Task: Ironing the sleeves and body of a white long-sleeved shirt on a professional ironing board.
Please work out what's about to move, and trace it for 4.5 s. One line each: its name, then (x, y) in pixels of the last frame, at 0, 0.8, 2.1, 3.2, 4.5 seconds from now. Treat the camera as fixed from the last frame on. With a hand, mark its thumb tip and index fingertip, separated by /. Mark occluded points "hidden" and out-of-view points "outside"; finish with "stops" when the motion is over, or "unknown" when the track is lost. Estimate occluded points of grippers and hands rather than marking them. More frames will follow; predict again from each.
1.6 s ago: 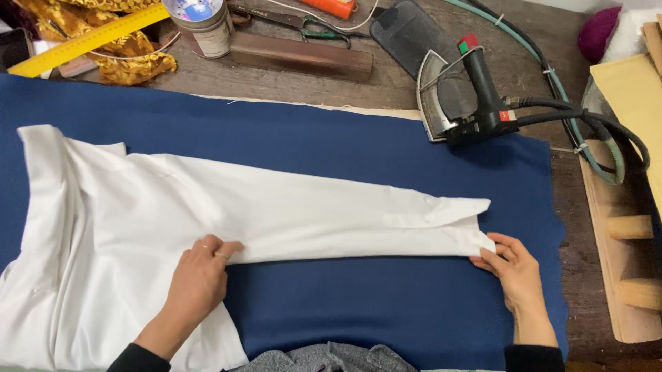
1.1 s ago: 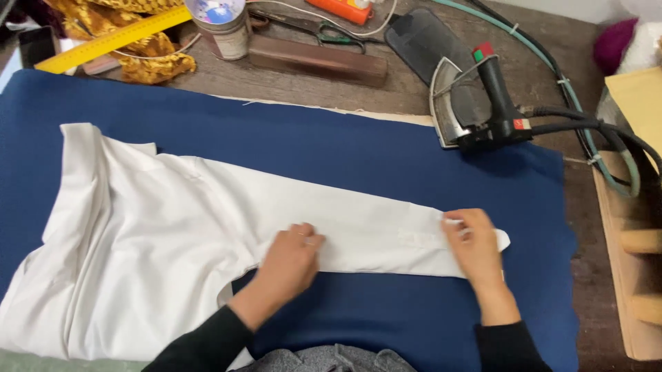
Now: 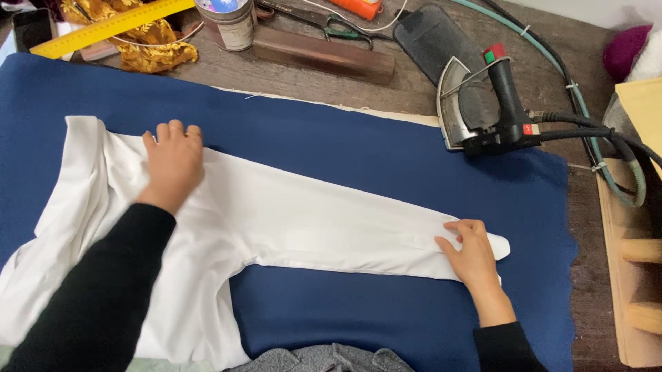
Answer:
white long-sleeved shirt: (202, 232) (190, 232) (190, 232) (182, 242) (191, 237)
steam iron with black handle: (486, 105) (486, 105) (410, 233) (276, 212) (471, 237)
left hand: (203, 163)/(204, 147) (304, 259)/(278, 201) (284, 217)/(279, 184) (166, 168)/(170, 154) (163, 169)/(169, 154)
right hand: (436, 238)/(443, 226) (421, 216)/(442, 180) (375, 224)/(402, 234) (227, 213)/(272, 211) (454, 231)/(484, 227)

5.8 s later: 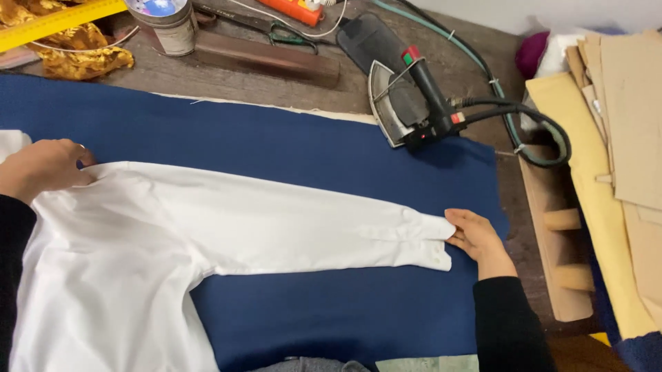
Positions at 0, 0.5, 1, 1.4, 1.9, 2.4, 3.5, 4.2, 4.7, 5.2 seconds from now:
white long-sleeved shirt: (160, 238) (55, 192) (118, 140) (180, 223) (168, 226) stops
steam iron with black handle: (416, 103) (416, 103) (416, 103) (416, 103) (416, 103) (416, 103) (405, 122) (400, 250) (304, 246) (249, 279)
right hand: (447, 213)/(444, 214) (424, 195)/(425, 184) (568, 172)/(563, 159) (487, 237)/(489, 242) (484, 242)/(488, 236) (389, 254)/(396, 227) (391, 93)/(415, 119) (371, 242)/(387, 250) (275, 244)/(314, 245) (210, 320)/(251, 281)

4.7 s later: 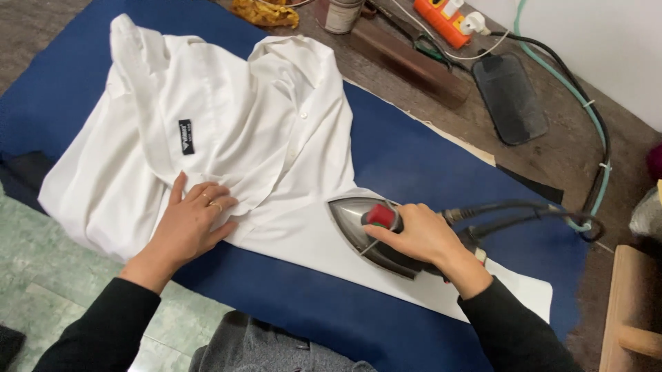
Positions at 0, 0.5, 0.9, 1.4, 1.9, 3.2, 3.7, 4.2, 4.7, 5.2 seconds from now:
white long-sleeved shirt: (253, 170) (253, 170) (253, 170) (253, 170) (253, 170) (106, 142) (81, 232) (230, 195) (263, 199) (268, 204)
steam iron with black handle: (393, 236) (330, 240) (420, 265) (506, 309) (521, 169) (524, 157) stops
left hand: (234, 225)/(233, 203) (234, 227)/(229, 203) (235, 226)/(225, 198) (234, 226)/(225, 198) (224, 235)/(220, 196) unknown
right hand: (367, 222)/(402, 239) (291, 259)/(328, 245) (394, 276)/(424, 271) (488, 295)/(535, 296) (521, 128)/(541, 152) (398, 215)/(399, 210) (520, 202)/(514, 197) (609, 351)/(607, 353) (546, 310)/(535, 312) (540, 312)/(540, 315)

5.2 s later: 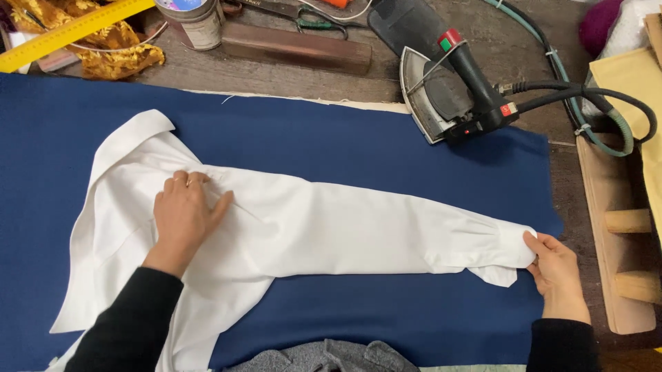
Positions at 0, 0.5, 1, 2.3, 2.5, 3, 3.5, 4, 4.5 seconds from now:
steam iron with black handle: (455, 93) (455, 93) (455, 93) (455, 93) (455, 93) (453, 95) (404, 224) (404, 235) (296, 211)
left hand: (228, 195)/(206, 181) (205, 167)/(202, 169) (201, 188)/(199, 192) (234, 211)/(227, 177) (219, 209)/(207, 177) (195, 228)/(181, 213) (214, 203)/(191, 193) (208, 192)/(198, 199) (205, 190)/(198, 201)
right hand: (526, 234)/(527, 237) (524, 237)/(526, 239) (524, 237)/(526, 239) (440, 228)/(453, 209) (488, 140)/(503, 123) (432, 49)/(446, 76) (380, 216)/(401, 220) (366, 231)/(394, 240) (252, 212)/(293, 215)

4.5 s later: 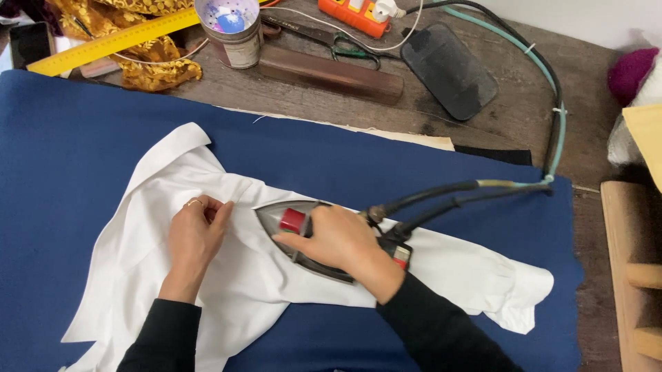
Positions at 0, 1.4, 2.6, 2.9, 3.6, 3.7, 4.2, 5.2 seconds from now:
white long-sleeved shirt: (248, 258) (209, 306) outside outside outside outside outside outside
steam iron with black handle: (321, 240) (471, 150) (466, 157) stops
left hand: (229, 206)/(220, 217) (80, 240)/(93, 259) outside outside outside outside outside outside
right hand: (279, 238)/(317, 243) (464, 106)/(488, 128) outside outside outside outside outside outside

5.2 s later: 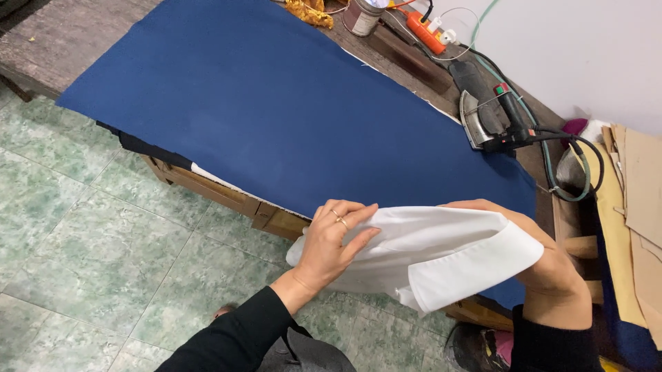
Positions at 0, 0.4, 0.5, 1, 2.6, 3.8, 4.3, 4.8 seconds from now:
white long-sleeved shirt: (419, 253) (415, 254) (400, 253) (360, 245) (394, 148) (364, 173) (357, 174) (350, 171)
left hand: (374, 230)/(376, 207) (362, 223)/(371, 213) (345, 214)/(354, 211) (311, 208)/(316, 212) (452, 49)/(449, 47) (343, 140)/(332, 138) (334, 140)/(324, 138) (394, 214)/(388, 197)
right hand: (503, 238)/(452, 210) (494, 238)/(458, 209) (487, 241)/(465, 211) (466, 240)/(443, 220) (495, 198)/(486, 184) (452, 209)/(442, 199) stops

